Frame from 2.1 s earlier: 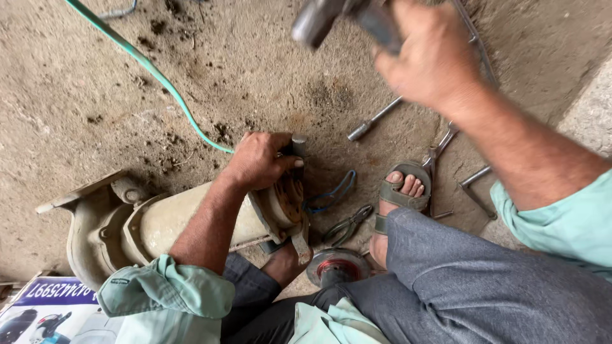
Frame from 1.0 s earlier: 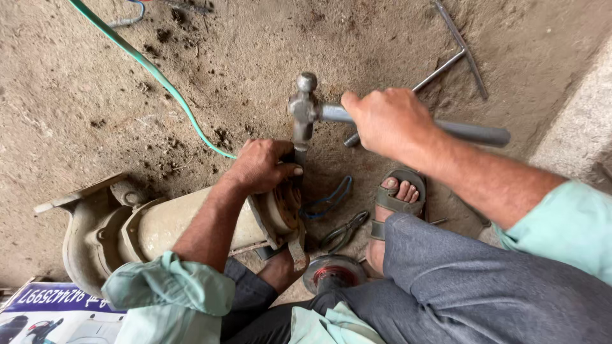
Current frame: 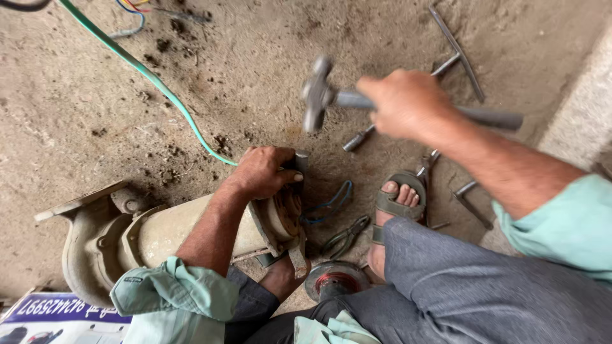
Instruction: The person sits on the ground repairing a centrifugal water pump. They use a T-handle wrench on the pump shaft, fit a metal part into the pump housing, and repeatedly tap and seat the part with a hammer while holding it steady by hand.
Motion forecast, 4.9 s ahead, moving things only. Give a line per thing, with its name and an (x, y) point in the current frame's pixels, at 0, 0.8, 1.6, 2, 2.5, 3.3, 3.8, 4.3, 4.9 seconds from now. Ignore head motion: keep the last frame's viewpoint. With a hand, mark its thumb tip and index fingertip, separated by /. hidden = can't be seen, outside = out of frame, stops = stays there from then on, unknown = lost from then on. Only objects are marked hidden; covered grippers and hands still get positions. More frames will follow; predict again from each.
ball-peen hammer: (381, 104) (384, 122) (374, 126) (376, 62) (386, 79) (402, 80) (403, 101) (423, 122) (412, 147)
short steel chisel: (300, 164) (301, 162) (297, 166) (299, 163) (301, 163) (302, 166) (305, 151) (235, 225) (271, 227)
left hand: (303, 179)/(294, 163) (305, 176)/(295, 161) (298, 178)/(291, 162) (299, 177)/(297, 160) (301, 176)/(296, 161) (301, 175)/(297, 164) (304, 154)/(308, 136) (243, 212)/(234, 214) (280, 216)/(264, 226)
right hand: (381, 111)/(378, 98) (389, 122)/(381, 106) (369, 113)/(368, 99) (373, 80)/(380, 67) (371, 89)/(382, 72) (377, 90)/(387, 71) (397, 117)/(409, 102) (384, 136)/(385, 107) (273, 160)/(298, 154)

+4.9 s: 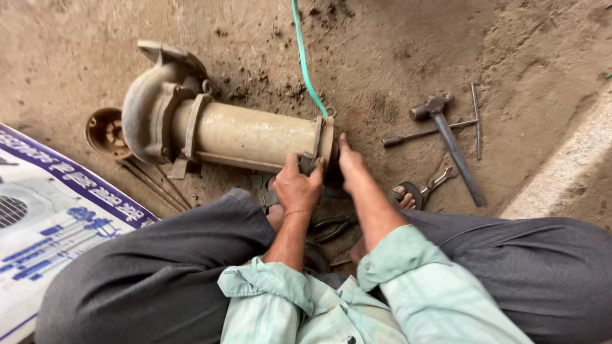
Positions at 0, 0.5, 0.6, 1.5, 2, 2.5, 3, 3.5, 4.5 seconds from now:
ball-peen hammer: (449, 139) (449, 139) (449, 139) (454, 143) (444, 151) (431, 150) (404, 201) (388, 216) (379, 219)
short steel chisel: (307, 165) (302, 149) (301, 141) (324, 61) (342, 89) (340, 137) (345, 151) (349, 139) (341, 152)
beige centrifugal water pump: (225, 129) (224, 126) (225, 121) (253, 125) stops
left hand: (322, 158)/(302, 162) (320, 140)/(304, 144) (321, 131)/(305, 136) (329, 71)/(324, 65) (349, 90)/(342, 88) (337, 143)/(341, 133) (343, 154)/(351, 153) (350, 145)/(356, 145) (342, 155)/(345, 156)
right hand: (339, 117)/(344, 137) (333, 101)/(315, 121) (335, 93)/(320, 112) (414, 94)/(417, 99) (432, 162)/(451, 146) (420, 166)/(430, 166) (372, 194)/(374, 205) (356, 210)/(360, 218) (347, 216)/(349, 219)

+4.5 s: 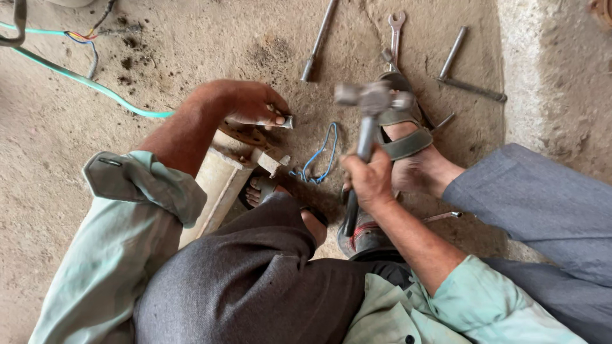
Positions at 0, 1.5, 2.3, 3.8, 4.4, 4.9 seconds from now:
ball-peen hammer: (367, 139) (344, 151) (353, 147) (348, 161) (337, 165) (341, 156)
short steel chisel: (281, 121) (273, 125) (266, 124) (268, 130) (258, 120) (271, 123)
left hand: (282, 126)/(290, 118) (278, 127)/(284, 123) (272, 126)/(278, 122) (271, 131)/(280, 127) (264, 123)/(275, 119) (275, 125)/(285, 121)
right hand: (345, 162)/(350, 162) (334, 166)/(339, 165) (337, 162)/(342, 161) (330, 164)/(337, 166) (326, 170)/(333, 171) (330, 166)/(337, 168)

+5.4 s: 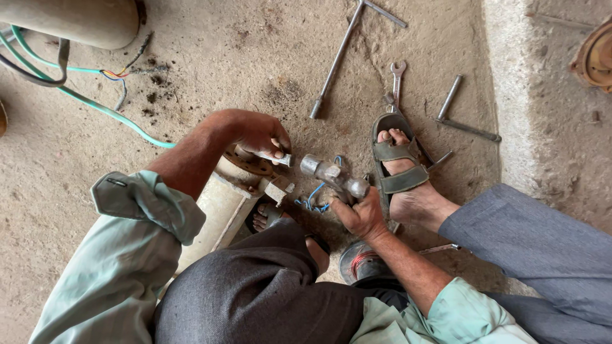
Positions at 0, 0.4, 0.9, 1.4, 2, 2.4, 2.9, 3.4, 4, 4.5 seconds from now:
ball-peen hammer: (344, 195) (358, 194) (332, 190) (343, 190) (333, 191) (338, 198) (342, 196) (326, 191) (356, 211) (326, 189)

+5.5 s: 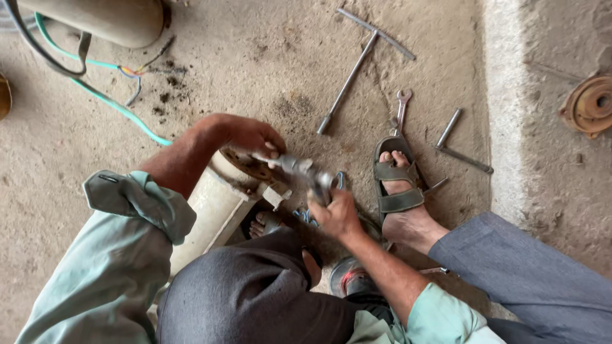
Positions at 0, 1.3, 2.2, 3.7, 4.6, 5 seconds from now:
ball-peen hammer: (321, 193) (287, 164) (338, 213) (340, 217) (337, 168) (332, 193)
left hand: (275, 160)/(284, 159) (268, 184)/(264, 174) (278, 180)/(266, 174) (275, 173)/(268, 172) (264, 156)/(253, 151) (264, 161)/(256, 154)
right hand: (311, 201)/(314, 197) (276, 173)/(284, 162) (319, 216)/(321, 213) (325, 224)/(324, 223) (327, 179)/(331, 171) (323, 201)/(325, 197)

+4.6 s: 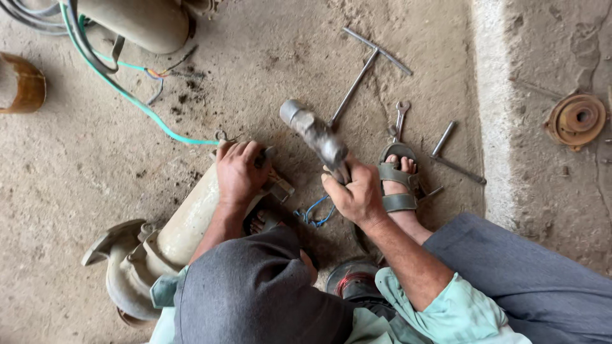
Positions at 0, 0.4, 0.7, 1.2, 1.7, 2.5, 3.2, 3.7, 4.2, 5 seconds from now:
ball-peen hammer: (337, 167) (332, 193) (330, 185) (331, 188) (322, 165) (310, 142) (290, 137) (293, 132) (297, 122) (303, 114)
short steel chisel: (265, 156) (267, 158) (268, 157) (266, 156) (260, 146) (250, 133) (244, 136) (246, 137) (247, 132) (246, 129)
left hand: (270, 156)/(260, 150) (270, 161)/(262, 154) (269, 160)/(263, 154) (268, 158)/(260, 153) (266, 150)/(256, 141) (257, 143)/(247, 136) (256, 142)/(248, 131) (258, 143)/(245, 133) (258, 141)/(244, 126) (254, 140)/(244, 126)
right hand: (327, 176)/(331, 170) (322, 200)/(324, 197) (324, 199)/(325, 196) (322, 192)/(323, 189) (323, 180)/(328, 177) (319, 158)/(322, 148) (282, 150)/(289, 126) (284, 143)/(283, 103) (282, 135)/(277, 95) (288, 122)/(280, 88)

